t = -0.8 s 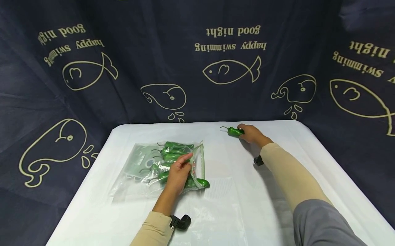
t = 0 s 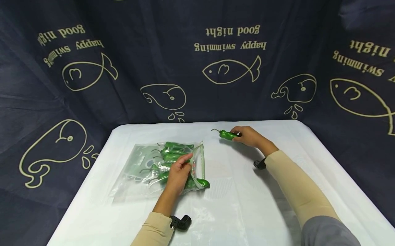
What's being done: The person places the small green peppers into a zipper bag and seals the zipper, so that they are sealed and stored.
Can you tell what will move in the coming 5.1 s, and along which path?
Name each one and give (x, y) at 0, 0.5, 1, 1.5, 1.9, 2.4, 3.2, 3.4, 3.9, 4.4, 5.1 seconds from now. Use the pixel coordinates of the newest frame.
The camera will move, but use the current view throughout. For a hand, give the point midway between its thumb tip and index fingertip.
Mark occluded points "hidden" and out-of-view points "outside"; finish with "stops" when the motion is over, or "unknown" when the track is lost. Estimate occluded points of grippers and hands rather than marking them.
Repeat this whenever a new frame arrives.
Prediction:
small green pepper: (230, 136) (227, 143) (226, 148) (221, 156) (212, 163) (205, 163) (199, 165) (198, 165) (198, 166) (196, 165) (191, 165)
right hand: (232, 137) (229, 145) (229, 149) (223, 158) (214, 164) (207, 165) (201, 167) stops

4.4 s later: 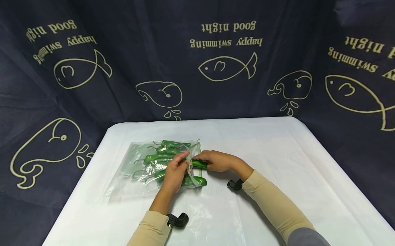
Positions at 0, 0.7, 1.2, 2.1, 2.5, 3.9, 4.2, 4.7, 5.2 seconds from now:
small green pepper: (193, 163) (187, 163) (184, 163) hidden hidden hidden hidden hidden hidden
small green pepper: (189, 180) (189, 180) (189, 180) (189, 180) (189, 180) (185, 179) (182, 179) (181, 179) (175, 180)
right hand: (200, 164) (199, 167) (197, 167) (197, 168) (196, 168) (200, 180) (198, 181) (198, 180) (201, 147)

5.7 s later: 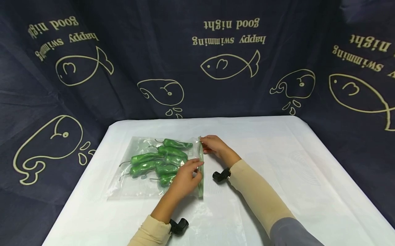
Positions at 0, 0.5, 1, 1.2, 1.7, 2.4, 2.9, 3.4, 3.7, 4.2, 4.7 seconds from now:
left hand: (203, 168) (209, 190) (201, 170) (196, 154) (205, 136) (201, 140) (199, 140) stops

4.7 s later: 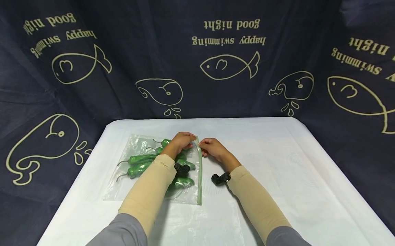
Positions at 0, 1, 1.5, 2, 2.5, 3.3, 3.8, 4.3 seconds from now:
right hand: (199, 146) (200, 152) (201, 155) (201, 159) (202, 163) (203, 171) (206, 177) (207, 184)

